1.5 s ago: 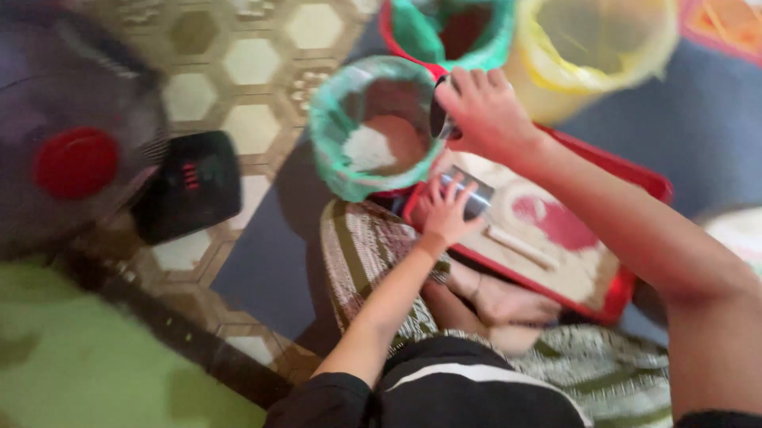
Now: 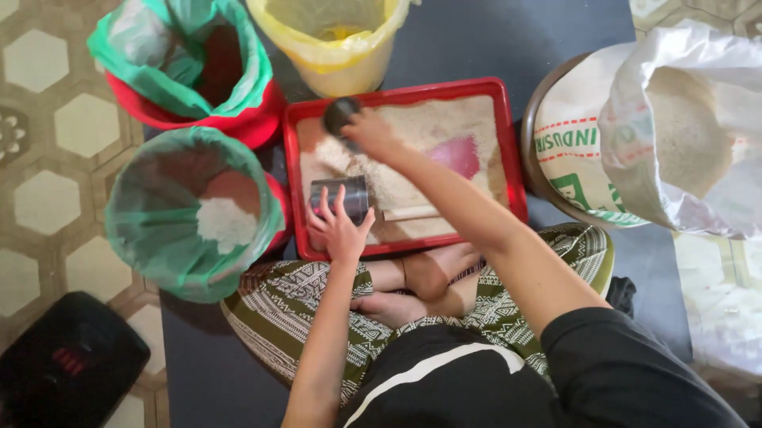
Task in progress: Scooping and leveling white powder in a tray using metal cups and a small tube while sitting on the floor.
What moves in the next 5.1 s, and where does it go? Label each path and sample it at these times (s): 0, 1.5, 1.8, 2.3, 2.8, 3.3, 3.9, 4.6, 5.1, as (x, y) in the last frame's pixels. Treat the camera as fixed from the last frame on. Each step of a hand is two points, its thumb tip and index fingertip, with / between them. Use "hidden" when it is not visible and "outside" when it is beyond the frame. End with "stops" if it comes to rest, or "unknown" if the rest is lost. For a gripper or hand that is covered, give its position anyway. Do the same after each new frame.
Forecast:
large plain steel cup: (339, 200) (405, 183) (389, 183) (352, 201) (383, 146) (391, 115) (354, 193) (348, 202) (346, 207)
small tin can with label remnants: (345, 121) (449, 179) (460, 155) (425, 168) (419, 171) stops
small white tube: (411, 213) (411, 213) (411, 213) (411, 213) (411, 213) (422, 220) (430, 209) (411, 178) (411, 216)
left hand: (372, 210)/(343, 184) (426, 175)/(396, 162) (374, 170)/(363, 168) (335, 198)/(318, 193) (412, 170)/(394, 145) (419, 153)/(424, 136) (384, 204)/(361, 181) (382, 219)/(352, 193) (380, 221)/(350, 195)
right hand: (347, 132)/(347, 134) (465, 180)/(462, 184) (471, 163)/(469, 165) (422, 186)/(424, 183) (414, 228)/(416, 212) (422, 229)/(419, 214) (429, 213)/(426, 199) (412, 186)/(411, 168) (403, 190)/(417, 167)

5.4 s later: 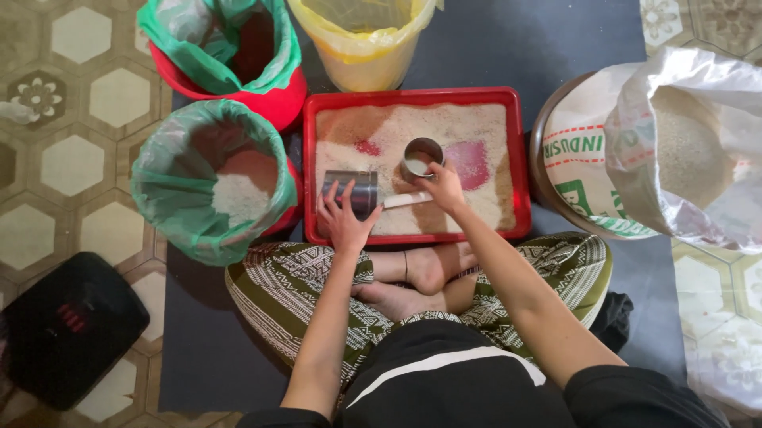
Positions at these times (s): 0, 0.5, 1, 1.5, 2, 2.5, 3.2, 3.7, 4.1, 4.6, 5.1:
large plain steel cup: (351, 194) (353, 192) (345, 192) (356, 198) (353, 199) (356, 204) (358, 205) (356, 191) (357, 191) (350, 169) (371, 166)
small tin can with label remnants: (421, 160) (399, 168) (375, 173) (346, 159) (274, 162) (218, 133) (261, 158) (366, 113) (411, 152) (500, 163) (489, 170)
left hand: (382, 209)/(354, 180) (385, 208)/(357, 180) (386, 207)/(350, 180) (387, 206)/(358, 188) (385, 207)/(357, 182) (386, 205)/(355, 183) (388, 208)/(354, 185) (387, 207)/(360, 181) (388, 208)/(362, 180) (381, 180)/(359, 157) (399, 176)/(378, 154)
right hand: (415, 180)/(425, 175) (397, 180)/(418, 174) (365, 200)/(401, 138) (334, 178)/(354, 124) (299, 174)/(241, 129) (201, 129)/(168, 125) (270, 158)/(225, 152) (369, 126)/(390, 118) (417, 174)/(422, 166) (503, 173)/(512, 184) (486, 193)/(491, 200)

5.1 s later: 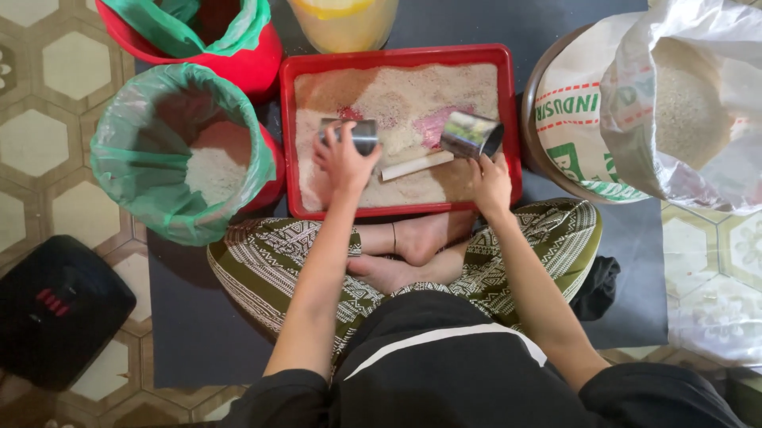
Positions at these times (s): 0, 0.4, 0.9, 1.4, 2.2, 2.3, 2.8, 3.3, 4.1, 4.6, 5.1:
large plain steel cup: (349, 138) (326, 143) (328, 143) (331, 138) (327, 131) (326, 131) (378, 142) (376, 145) (348, 128) (370, 81) (362, 72)
small tin can with label remnants: (472, 136) (421, 171) (410, 152) (396, 148) (445, 105) (468, 109) (434, 154) (436, 130) (395, 135) stops
left hand: (378, 147)/(355, 125) (360, 154)/(333, 134) (362, 154)/(334, 132) (364, 142)/(334, 124) (360, 134)/(331, 119) (361, 134)/(331, 120) (408, 147)/(383, 129) (363, 130)/(352, 130) (352, 124)/(318, 113) (395, 111)/(392, 82) (392, 112)/(401, 89)
right hand: (469, 161)/(475, 168) (435, 190)/(431, 189) (426, 169)/(421, 168) (409, 171)/(403, 169) (439, 119)/(446, 121) (457, 122)/(465, 122) (444, 159)/(447, 165) (453, 131)/(451, 138) (397, 175)/(394, 154) (419, 192)/(424, 180) (418, 192)/(423, 179)

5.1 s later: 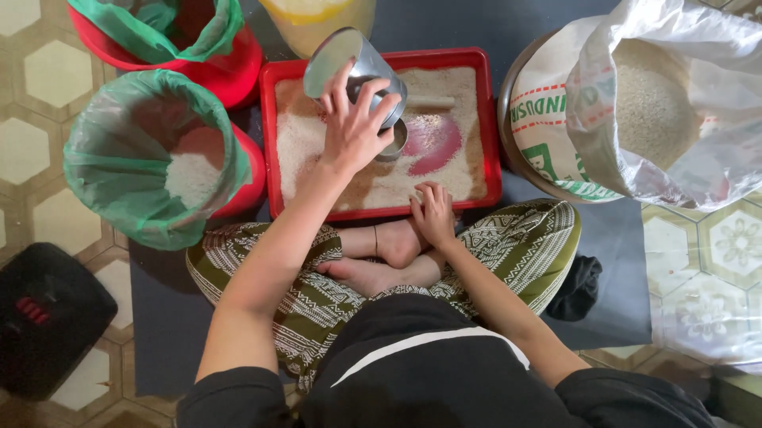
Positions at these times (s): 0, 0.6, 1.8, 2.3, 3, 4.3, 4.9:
large plain steel cup: (355, 78) (308, 146) (305, 149) (302, 155) (301, 169) stops
small tin can with label remnants: (388, 139) (388, 139) (388, 139) (388, 139) (384, 144) (256, 126) (99, 124)
small white tube: (425, 105) (418, 104) (388, 151) (393, 180) (405, 183) stops
left hand: (385, 119)/(394, 97) (343, 159)/(323, 139) (345, 154)/(318, 138) (343, 156)/(314, 140) (390, 166)/(383, 164) (320, 188)/(314, 186) (337, 207)/(331, 200)
right hand: (412, 199)/(417, 186) (418, 121)/(421, 105) (397, 157)/(395, 142) (402, 186)/(402, 163) (406, 199)/(417, 183) (274, 101)/(272, 82) (137, 163)/(81, 77)

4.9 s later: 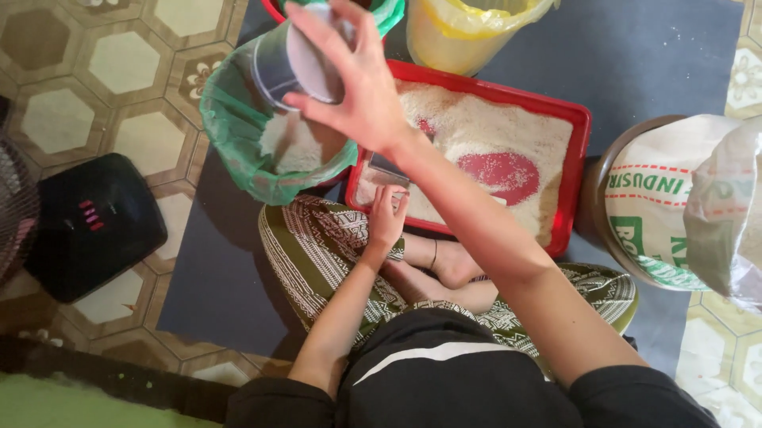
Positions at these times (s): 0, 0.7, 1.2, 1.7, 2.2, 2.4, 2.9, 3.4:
large plain steel cup: (391, 164) (391, 164) (409, 141) (410, 140) (414, 139) (411, 141) stops
small tin can with label remnants: (298, 62) (528, 182) (531, 178) (561, 133) (486, 156) (537, 151) (537, 169) (546, 173)
left hand: (408, 200)/(403, 192) (420, 190)/(416, 183) (434, 163)/(406, 125) (435, 164)/(407, 124) (438, 165)/(410, 124) (435, 165)/(408, 124) (434, 167)/(409, 125) (430, 163)/(399, 124)
right hand: (290, 105)/(298, 17) (532, 165)/(554, 164) (504, 185)/(561, 161) (528, 139)/(585, 133) (481, 184)/(501, 137) (515, 172)/(555, 148) (549, 176)/(566, 172) (525, 185)/(530, 189)

